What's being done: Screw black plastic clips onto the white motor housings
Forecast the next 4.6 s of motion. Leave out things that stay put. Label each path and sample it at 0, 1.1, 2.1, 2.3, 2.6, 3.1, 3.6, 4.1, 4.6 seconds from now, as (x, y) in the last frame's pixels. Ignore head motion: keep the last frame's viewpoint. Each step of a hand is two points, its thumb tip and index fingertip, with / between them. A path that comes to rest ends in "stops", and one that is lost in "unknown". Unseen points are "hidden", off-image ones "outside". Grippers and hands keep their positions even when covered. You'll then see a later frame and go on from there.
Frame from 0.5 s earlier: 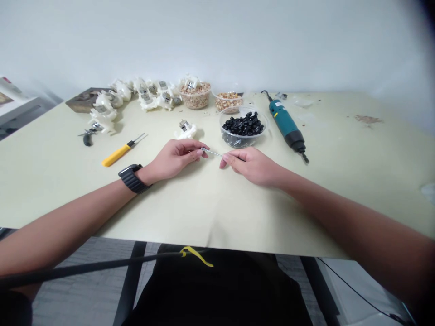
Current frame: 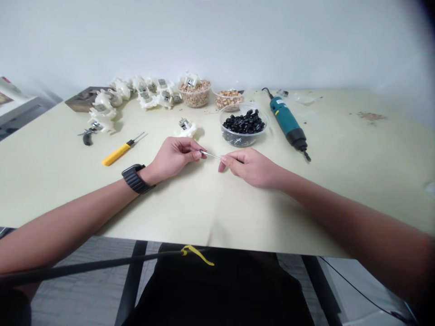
right hand: (219, 157)/(221, 173) (217, 162)/(229, 173) (219, 158)/(230, 174) (219, 160)/(232, 172) (219, 164)/(229, 168) (214, 160)/(230, 176) (220, 159)/(234, 171) (220, 164)/(226, 167) (218, 163)/(229, 168)

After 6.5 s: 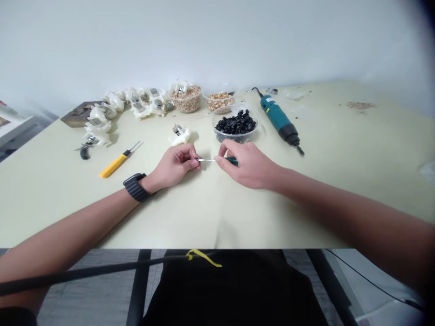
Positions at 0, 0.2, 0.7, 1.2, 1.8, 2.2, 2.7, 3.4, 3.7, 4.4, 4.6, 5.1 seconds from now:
right hand: (216, 159)/(223, 160) (214, 166)/(225, 165) (214, 157)/(229, 164) (213, 163)/(225, 159) (214, 165)/(223, 157) (214, 157)/(224, 163) (215, 161)/(223, 167) (214, 159)/(225, 170) (217, 167)/(226, 168) (214, 160)/(226, 161) stops

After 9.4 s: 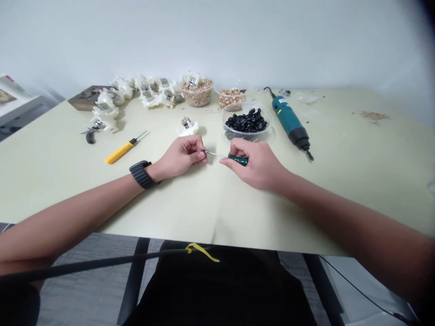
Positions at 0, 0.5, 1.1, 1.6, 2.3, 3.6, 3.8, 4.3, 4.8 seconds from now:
black plastic clip: (205, 152) (206, 153) (205, 146) (210, 152) (217, 158) stops
left hand: (213, 158)/(202, 158) (215, 158)/(202, 158) (213, 151)/(201, 149) (218, 160)/(210, 152) (225, 171)/(211, 161) (226, 170)/(215, 158) stops
right hand: (223, 160)/(238, 162) (226, 153)/(238, 158) (235, 160)/(233, 152) (228, 158)/(225, 156) (223, 159)/(219, 162) (223, 160)/(222, 168) (222, 161)/(221, 169) (227, 156)/(223, 165) (223, 161)/(222, 164)

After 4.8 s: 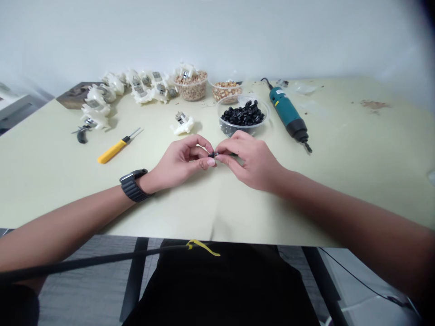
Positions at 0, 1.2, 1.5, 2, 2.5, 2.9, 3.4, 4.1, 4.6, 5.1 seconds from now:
left hand: (220, 165)/(211, 153) (218, 159)/(217, 163) (217, 160)/(216, 162) (218, 161)/(217, 163) (217, 160)/(217, 163) (217, 161)/(217, 163) (217, 163)/(215, 166) stops
right hand: (219, 157)/(217, 159) (220, 156)/(218, 159) (220, 156)/(218, 160) (220, 156)/(218, 159) (220, 156)/(219, 160) (220, 156)/(219, 160) (220, 157)/(218, 161) (218, 151)/(224, 161) (214, 151)/(227, 166) (215, 150)/(226, 166)

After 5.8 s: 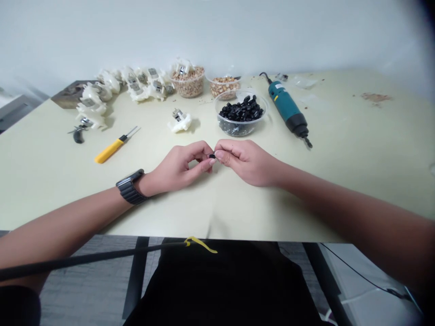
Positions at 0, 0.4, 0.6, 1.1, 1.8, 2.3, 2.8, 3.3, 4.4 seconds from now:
black plastic clip: (213, 156) (215, 157) (213, 151) (221, 143) (219, 141) (212, 145) (211, 150) (213, 153) (215, 144)
white motor housing: (180, 120) (180, 120) (180, 120) (180, 120) (192, 132) (198, 143) (197, 146) (197, 150) (201, 144)
left hand: (218, 167)/(211, 165) (213, 164)/(211, 163) (211, 159)/(208, 158) (191, 130)/(177, 99) (192, 143)/(194, 121) (199, 153)/(205, 127) (201, 156)/(199, 140) (203, 159)/(195, 146) (211, 156)/(205, 137)
right hand: (213, 153)/(220, 164) (210, 146)/(227, 163) (213, 140)/(221, 152) (216, 146)/(226, 142) (217, 146)/(220, 139) (212, 151)/(209, 145) (213, 155)/(205, 150) (215, 156)/(207, 153) (214, 157)/(205, 142)

